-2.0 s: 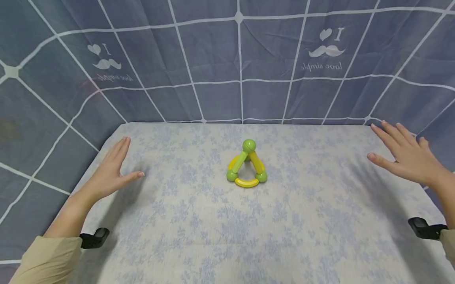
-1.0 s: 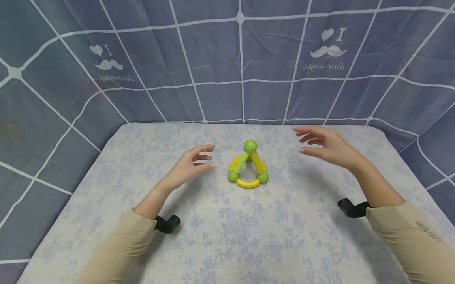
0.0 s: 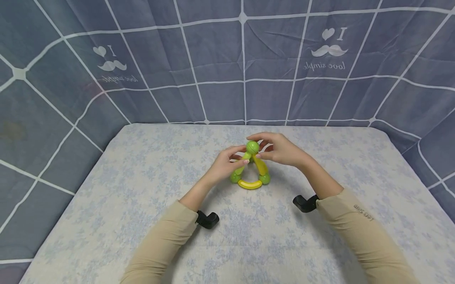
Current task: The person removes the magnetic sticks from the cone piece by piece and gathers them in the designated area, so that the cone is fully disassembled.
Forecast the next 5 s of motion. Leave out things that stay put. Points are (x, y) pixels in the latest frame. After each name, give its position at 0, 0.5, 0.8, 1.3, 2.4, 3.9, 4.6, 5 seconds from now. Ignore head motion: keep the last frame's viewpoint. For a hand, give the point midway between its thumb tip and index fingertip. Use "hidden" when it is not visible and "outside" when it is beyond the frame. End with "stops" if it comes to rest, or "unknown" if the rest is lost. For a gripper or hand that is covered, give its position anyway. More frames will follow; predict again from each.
green magnetic ball: (252, 148) (252, 147) (253, 146) (253, 146) (257, 144) (299, 139) (306, 145) (304, 146)
right hand: (250, 149) (248, 150) (248, 149) (249, 149) (251, 146) (293, 140) (301, 144) (301, 145)

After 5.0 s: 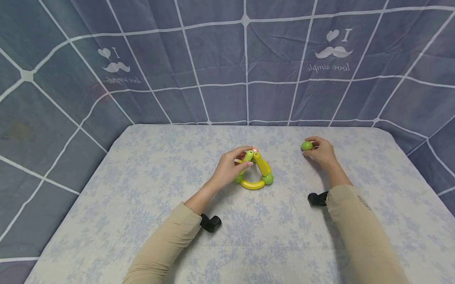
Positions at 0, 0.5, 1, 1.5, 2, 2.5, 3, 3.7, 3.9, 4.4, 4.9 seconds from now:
left hand: (251, 156) (251, 156) (250, 157) (242, 161) (239, 169) stops
right hand: (303, 146) (302, 146) (303, 147) (310, 148) (287, 156) (264, 167) (259, 169) stops

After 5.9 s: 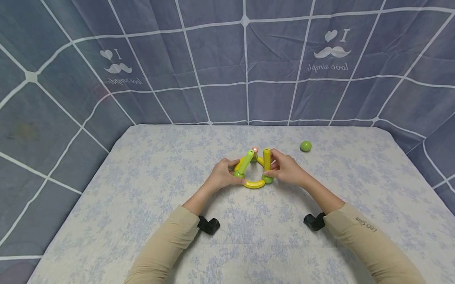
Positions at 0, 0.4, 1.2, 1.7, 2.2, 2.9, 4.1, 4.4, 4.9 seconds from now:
straight yellow magnetic stick: (267, 160) (267, 162) (271, 158) (291, 147) (313, 148) (320, 147) (317, 148) stops
right hand: (263, 168) (263, 169) (266, 165) (286, 155) (307, 155) (317, 155) (316, 151) (317, 151) (321, 138)

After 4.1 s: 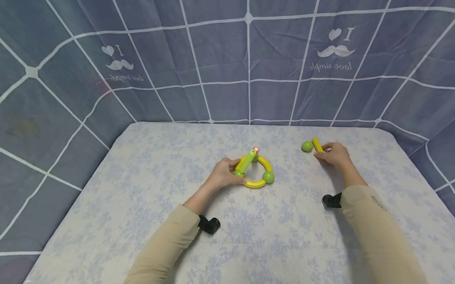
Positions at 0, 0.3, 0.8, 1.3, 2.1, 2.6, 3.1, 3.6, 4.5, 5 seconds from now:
straight orange magnetic stick: (257, 151) (257, 151) (257, 151) (257, 151) (257, 150) (257, 149) (257, 141) stops
right hand: (317, 151) (319, 151) (324, 138) (283, 145) (250, 154) (249, 154) (251, 146) (253, 144) stops

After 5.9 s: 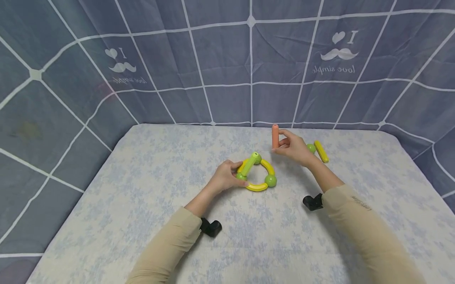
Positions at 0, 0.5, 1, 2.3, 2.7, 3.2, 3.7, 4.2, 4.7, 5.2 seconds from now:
straight orange magnetic stick: (275, 137) (290, 138) (307, 137) (337, 143) (333, 143) (328, 147) stops
right hand: (272, 142) (288, 142) (305, 142) (334, 149) (330, 148) (329, 151) (329, 153) (328, 148) (300, 146) (269, 157)

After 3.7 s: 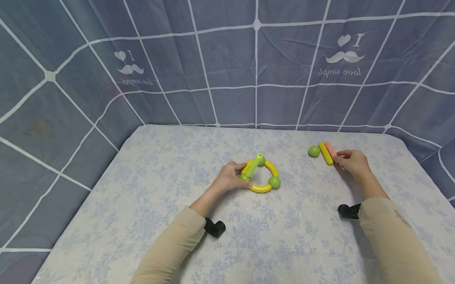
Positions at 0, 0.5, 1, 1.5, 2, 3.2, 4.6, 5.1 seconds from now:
straight lime green magnetic stick: (253, 165) (253, 165) (253, 165) (253, 165) (253, 165) (247, 159) stops
right hand: (334, 156) (333, 151) (304, 149) (272, 158) (254, 166) (244, 160) stops

